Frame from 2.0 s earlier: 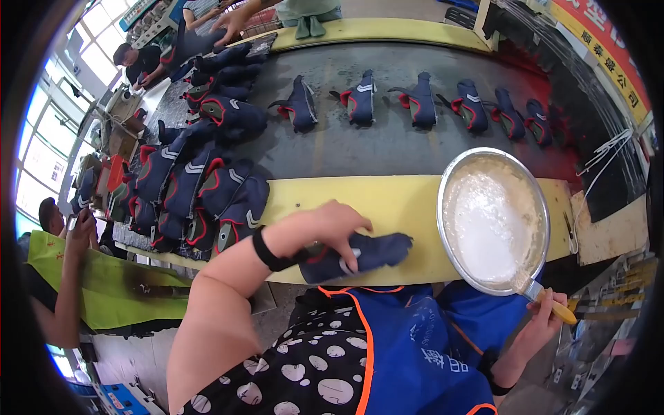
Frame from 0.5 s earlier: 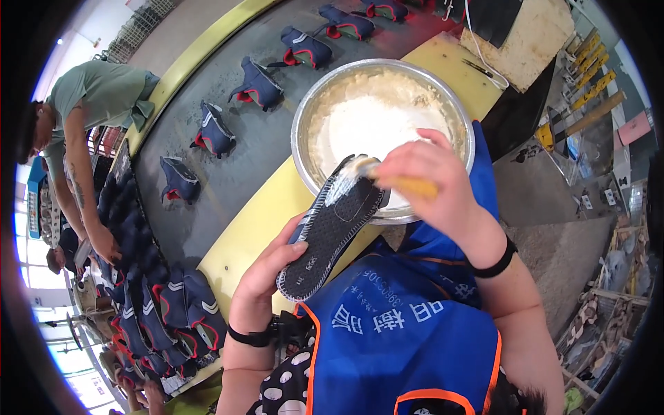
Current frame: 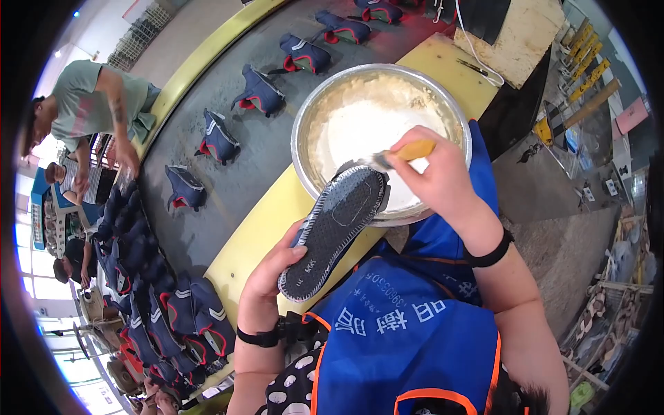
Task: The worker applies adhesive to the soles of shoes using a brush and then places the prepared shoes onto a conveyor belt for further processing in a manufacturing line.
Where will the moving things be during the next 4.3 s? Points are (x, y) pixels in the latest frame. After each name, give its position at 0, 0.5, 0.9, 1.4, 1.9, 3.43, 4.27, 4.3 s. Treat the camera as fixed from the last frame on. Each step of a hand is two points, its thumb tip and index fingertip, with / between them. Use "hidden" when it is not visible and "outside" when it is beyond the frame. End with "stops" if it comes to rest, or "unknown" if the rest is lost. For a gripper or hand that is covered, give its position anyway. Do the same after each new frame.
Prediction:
yellow-handled glue brush: (400, 155) (418, 160) (395, 240) (418, 143) (460, 143) (494, 134) (499, 147) (498, 147)
navy shoe with red trim: (332, 230) (343, 236) (341, 237) (345, 237) (335, 232) (186, 200) stops
left hand: (302, 249)/(319, 219) (324, 272)/(319, 223) (328, 272)/(322, 225) (327, 274)/(320, 221) (303, 256)/(316, 237) (139, 302)/(120, 302) (117, 252)/(115, 249) (115, 253)/(114, 252)
right hand: (388, 160)/(394, 153) (402, 159)/(418, 165) (379, 237)/(400, 244) (397, 145)/(410, 146) (448, 138)/(454, 142) (488, 124)/(489, 133) (494, 142)/(498, 147) (493, 144)/(496, 148)

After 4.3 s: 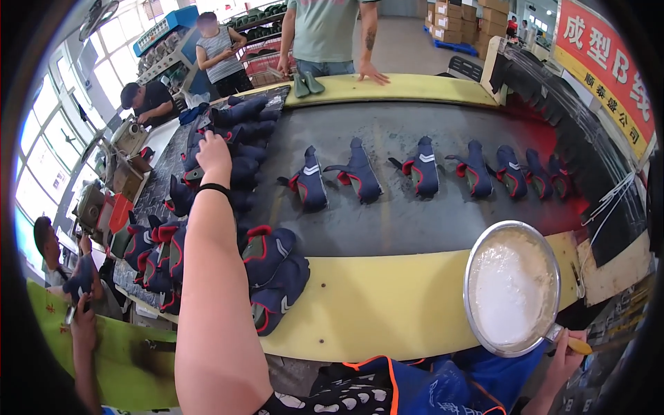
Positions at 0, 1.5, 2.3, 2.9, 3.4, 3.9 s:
yellow-handled glue brush: (565, 338) (533, 320) (523, 345) (510, 335) (521, 317) (508, 344)
navy shoe with red trim: (203, 149) (392, 309) (473, 330) (467, 324) (468, 332) (467, 341)
left hand: (220, 144)/(218, 142) (358, 343)/(357, 296) (436, 331)/(443, 305) (431, 322)/(436, 301) (423, 338)/(433, 307) (422, 364)/(436, 317)
right hand: (565, 335)/(564, 338) (526, 320)/(529, 316) (517, 345)/(522, 341) (504, 339)/(508, 331) (516, 312)/(518, 317) (503, 336)/(506, 348)

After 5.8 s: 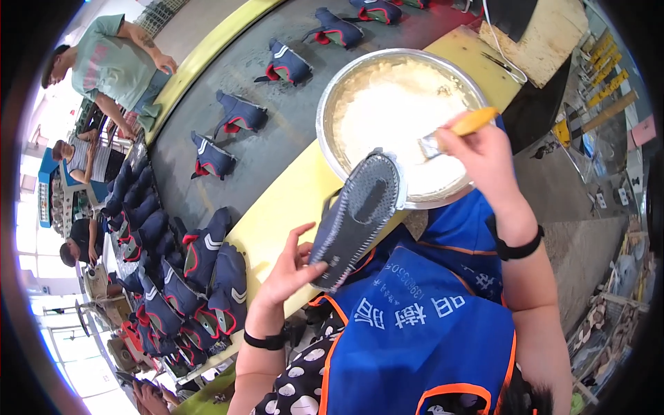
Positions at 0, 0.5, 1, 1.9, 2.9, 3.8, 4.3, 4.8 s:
yellow-handled glue brush: (456, 132) (515, 163) (516, 162) (499, 137) (457, 133) (423, 140) (442, 149) (431, 185)
navy shoe with red trim: (356, 220) (229, 167) (189, 183) (195, 174) stops
navy shoe with red trim: hidden hidden hidden (232, 188) (340, 209) (358, 207) (370, 219) (368, 222)
left hand: (324, 264)/(314, 225) (214, 201)/(236, 192) (208, 197)/(197, 201) (256, 206)/(224, 157) (311, 241)/(318, 206) (319, 223)/(333, 198) (344, 249)/(337, 204) (349, 252)/(338, 204)
right hand: (440, 133)/(441, 131) (522, 152)/(518, 154) (519, 152)/(515, 157) (495, 133)/(495, 133) (450, 135)/(454, 128) (412, 148)/(417, 143) (424, 149)/(441, 154) (414, 185)/(430, 188)

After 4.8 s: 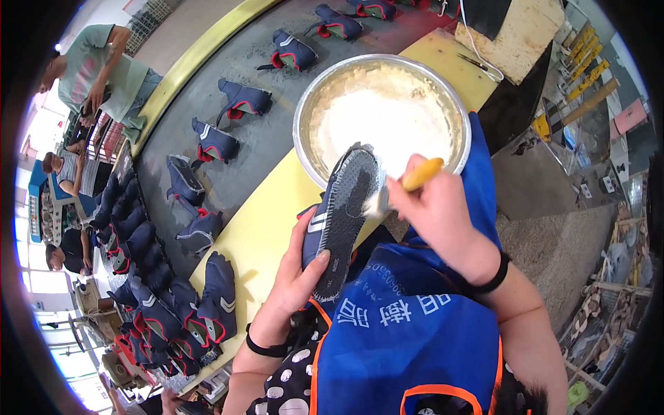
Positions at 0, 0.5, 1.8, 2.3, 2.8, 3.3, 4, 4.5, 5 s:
yellow-handled glue brush: (405, 185) (403, 173) (501, 144) (503, 149) (480, 153) (430, 143) (418, 135) (433, 138) (417, 140)
navy shoe with red trim: (340, 223) (332, 225) (159, 203) (170, 196) stops
navy shoe with red trim: (201, 232) (201, 232) (201, 232) (208, 219) (257, 234) (268, 230) (255, 226) (335, 207) (342, 204)
left hand: (328, 255)/(316, 209) (318, 250)/(315, 209) (181, 215)/(164, 205) (226, 232)/(224, 200) (274, 258)/(251, 243) (302, 251)/(251, 232) (267, 260)/(254, 235) (308, 234)/(317, 202) (302, 233)/(314, 203)
right hand: (387, 186)/(404, 188) (389, 169)/(406, 174) (508, 132)/(508, 140) (508, 138)/(510, 145) (480, 142)/(484, 149) (419, 141)/(424, 139) (402, 144)/(408, 136) (421, 144)/(424, 134) (405, 145)/(410, 139)

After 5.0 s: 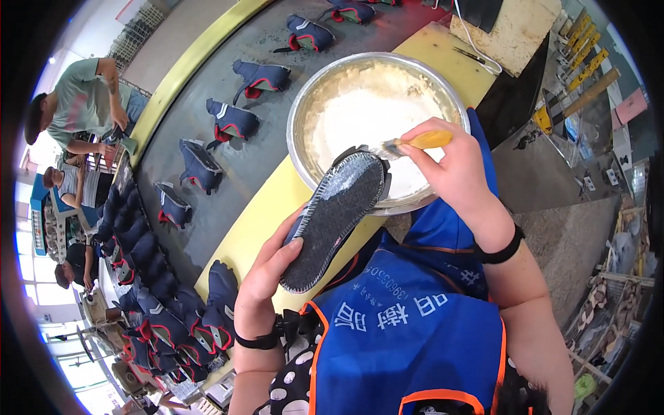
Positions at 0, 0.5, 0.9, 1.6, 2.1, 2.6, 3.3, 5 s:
yellow-handled glue brush: (412, 143) (409, 199) (415, 143) (411, 120) (416, 161) (477, 167) (511, 142) (482, 145)
navy shoe with red trim: (333, 220) (338, 223) (339, 223) (323, 212) (336, 226) (332, 225) (155, 207) (174, 214)
navy shoe with red trim: hidden hidden hidden hidden hidden hidden (140, 258) (267, 243)
left hand: (299, 243)/(310, 210) (311, 254)/(313, 216) (314, 256)/(311, 214) (280, 225)/(305, 214) (313, 258)/(311, 219) (297, 259)/(323, 241) (160, 212)/(152, 215) (221, 248)/(229, 245)
right hand: (400, 149)/(404, 143) (392, 192)/(412, 202) (396, 145)/(413, 150) (393, 132)/(396, 126) (402, 163)/(418, 167) (474, 156)/(479, 164) (510, 132)/(510, 138) (484, 136)/(486, 144)

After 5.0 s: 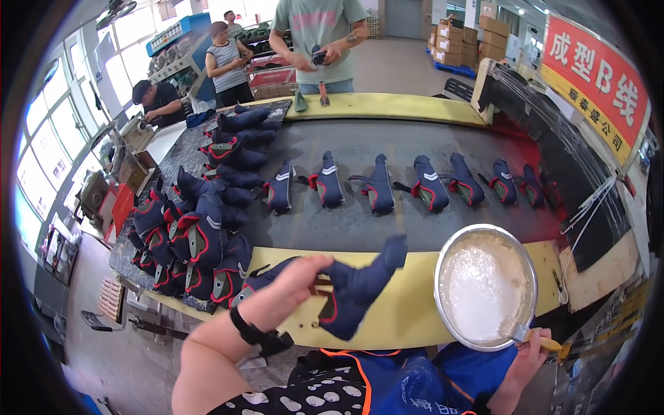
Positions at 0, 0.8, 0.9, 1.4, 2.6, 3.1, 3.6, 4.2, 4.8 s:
yellow-handled glue brush: (532, 337) (486, 313) (493, 311) (505, 319) (499, 318) (467, 342) (488, 319) (539, 339) (543, 338)
navy shoe with red trim: (361, 288) (359, 284) (374, 280) (429, 311) (425, 316) (423, 317) (421, 316) (346, 232) (269, 182)
left hand: (329, 258)/(335, 261) (344, 306)/(340, 274) (350, 302)/(352, 272) (408, 309)/(419, 288) (393, 329)/(410, 294) (394, 335)/(407, 298) (389, 329)/(405, 296) (325, 228)/(347, 239) (270, 197)/(256, 185)
right hand: (537, 333)/(535, 338) (481, 313)/(488, 311) (486, 311)/(492, 310) (496, 320)/(502, 314) (494, 311)/(496, 320) (464, 335)/(466, 346) (484, 312)/(488, 320) (546, 331)/(542, 338) (547, 330)/(545, 335)

